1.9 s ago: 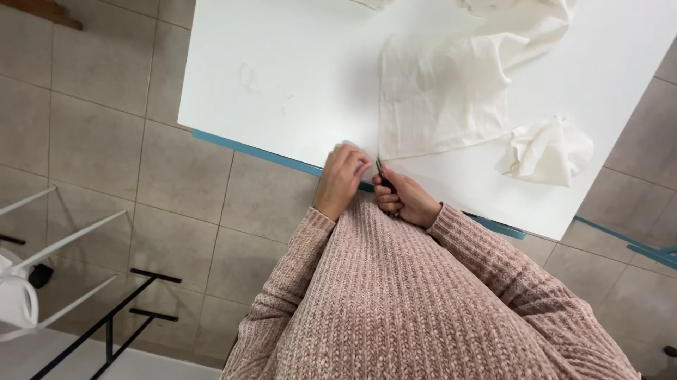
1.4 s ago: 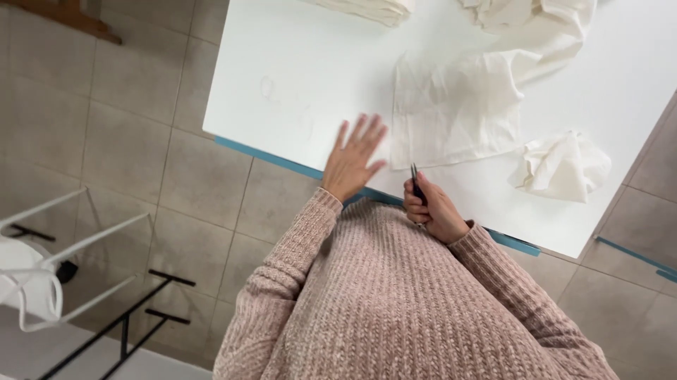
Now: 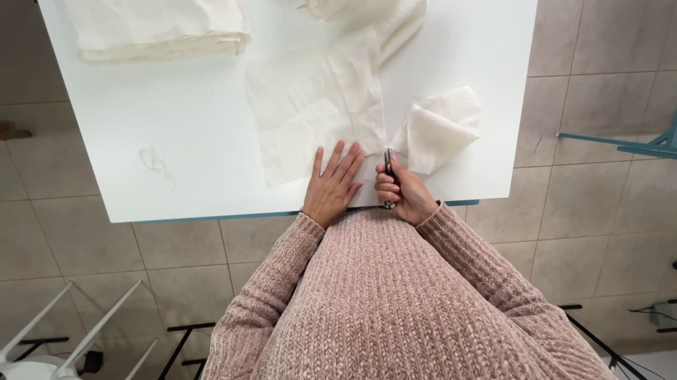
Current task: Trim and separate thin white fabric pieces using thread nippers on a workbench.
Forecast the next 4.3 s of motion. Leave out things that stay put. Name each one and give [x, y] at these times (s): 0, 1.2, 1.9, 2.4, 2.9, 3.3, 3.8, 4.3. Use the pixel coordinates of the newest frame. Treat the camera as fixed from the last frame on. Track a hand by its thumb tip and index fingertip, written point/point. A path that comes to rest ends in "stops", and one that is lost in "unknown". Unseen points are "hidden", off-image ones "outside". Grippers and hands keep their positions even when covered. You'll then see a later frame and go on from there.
black thread nippers: [390, 172] [407, 170] [368, 76] outside [347, 77] [503, 154] [473, 188] [500, 149]
thin white fabric piece: [315, 111] [320, 106] [265, 108] outside outside outside stops
thin white fabric piece: [438, 130] [438, 130] [438, 130] [438, 130] [438, 130] [438, 130] [438, 130] [495, 161]
left hand: [365, 182]/[365, 153] [335, 176]/[335, 154] [189, 125]/[186, 119] outside [174, 75]/[191, 61] [348, 130]/[358, 119] [404, 173]/[418, 159] [433, 153]/[435, 149]
right hand: [393, 157]/[378, 169] [406, 152]/[395, 164] [347, 76]/[342, 68] outside [345, 72]/[341, 63] [489, 140]/[492, 134] [456, 179]/[466, 174] [487, 137]/[503, 130]

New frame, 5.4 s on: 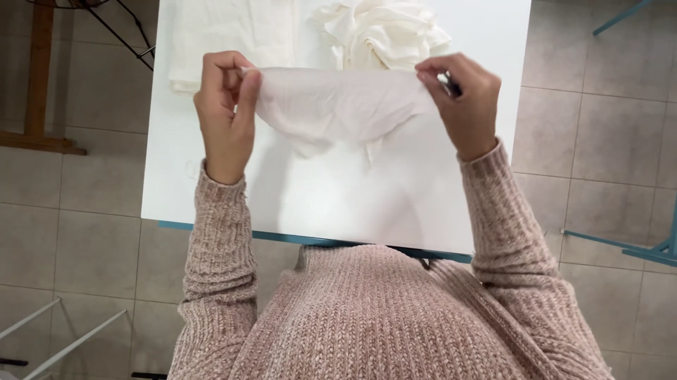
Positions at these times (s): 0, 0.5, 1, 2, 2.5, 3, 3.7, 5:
black thread nippers: [449, 83] outside outside [356, 129] [553, 130] [472, 168] [391, 206] [453, 101]
thin white fabric piece: [338, 106] [228, 41] [237, 26] [251, 26] [214, 35] stops
thin white fabric piece: [420, 92] [420, 92] [420, 92] [420, 92] [492, 49] [397, 126] [313, 194] [312, 126]
thin white fabric piece: hidden hidden hidden hidden hidden hidden [420, 154] [416, 122]
crumpled heap of white fabric: [381, 34] [381, 34] [381, 34] [381, 34] outside [382, 15] outside outside
left hand: [260, 70]/[253, 68] [119, 2]/[113, 5] outside [267, 79]/[259, 43] [370, 110]/[384, 52] [348, 44]/[361, 26] [301, 149]/[305, 132] [248, 115]/[240, 112]
right hand: [419, 68]/[422, 66] outside outside [350, 122]/[347, 114] [531, 108]/[546, 105] unknown

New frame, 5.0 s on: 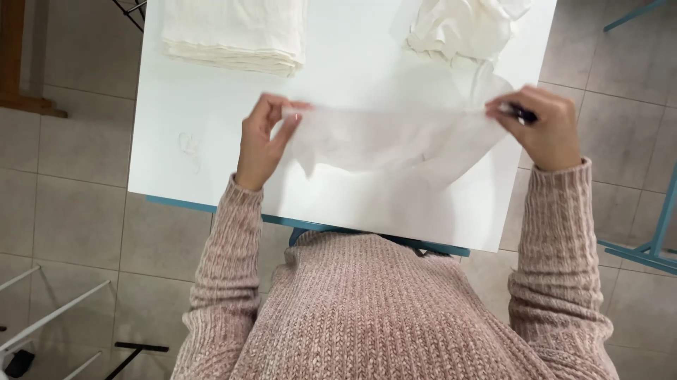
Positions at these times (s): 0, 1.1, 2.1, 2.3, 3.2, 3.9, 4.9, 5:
black thread nippers: [518, 113] [393, 156] [377, 117] [379, 113] [433, 198] [414, 191] [397, 190] [398, 191]
thin white fabric piece: [376, 137] [354, 173] [356, 183] [365, 182] [374, 154] [342, 146] [332, 143] [334, 144]
thin white fabric piece: [476, 132] [486, 98] stops
left hand: [302, 115]/[294, 112] [370, 106]/[378, 96] [378, 94]/[380, 91] [379, 97]/[380, 93] [326, 112]/[326, 103] [408, 177]/[404, 169] [386, 181]/[387, 179] [386, 182]/[388, 180]
right hand: [491, 109]/[493, 105] [386, 152]/[378, 152] [390, 103]/[368, 113] [389, 98]/[371, 111] [442, 186]/[425, 195] [423, 178]/[408, 197] [402, 177]/[394, 199] [402, 177]/[395, 200]

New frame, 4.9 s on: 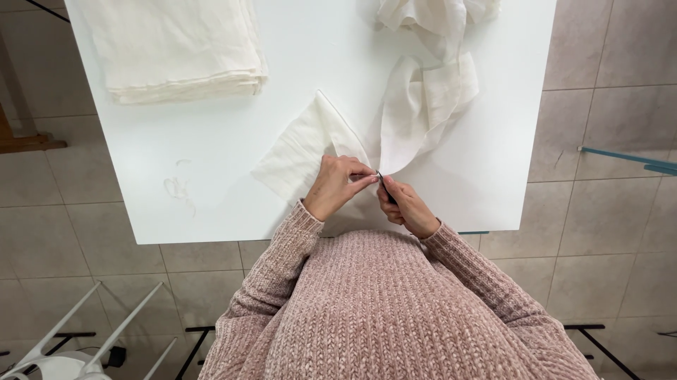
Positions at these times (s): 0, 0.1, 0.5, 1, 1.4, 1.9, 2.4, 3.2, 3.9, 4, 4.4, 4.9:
black thread nippers: [386, 189] [387, 190] [393, 185] [401, 139] outside [308, 60] [338, 142] [466, 74] [524, 61] [483, 63] [455, 67] [385, 142]
thin white fabric piece: [307, 153] [309, 153] [307, 153] [338, 183] [150, 67] outside [207, 13] [181, 40] stops
thin white fabric piece: [423, 111] [423, 111] [423, 111] [423, 111] [423, 111] [423, 111] [423, 111] [456, 142] [368, 196] [352, 186] [358, 192] [339, 196]
thin white fabric piece: [423, 19] [423, 19] [423, 19] [423, 19] [423, 19] [423, 19] [423, 19] [423, 19] [509, 119] [472, 108] [441, 106] [449, 95]
left hand: [373, 181]/[373, 178] [374, 181]/[375, 179] [373, 179]/[376, 174] [335, 168]/[335, 148] [93, 8]/outside [135, 60]/[140, 49] [257, 63]/[241, 23] [408, 180]/[402, 170] [304, 185]/[300, 182] [294, 168]/[290, 156] [389, 114]/[390, 104] [362, 134]/[364, 129]
right hand: [388, 174]/[385, 199] [388, 175]/[386, 199] [391, 172]/[389, 188] [366, 150]/[371, 142] outside [288, 35]/[284, 38] [332, 130]/[323, 128] [471, 58]/[447, 58] [491, 68]/[494, 60] [457, 71]/[461, 61] [431, 74]/[438, 57] [381, 130]/[378, 149]

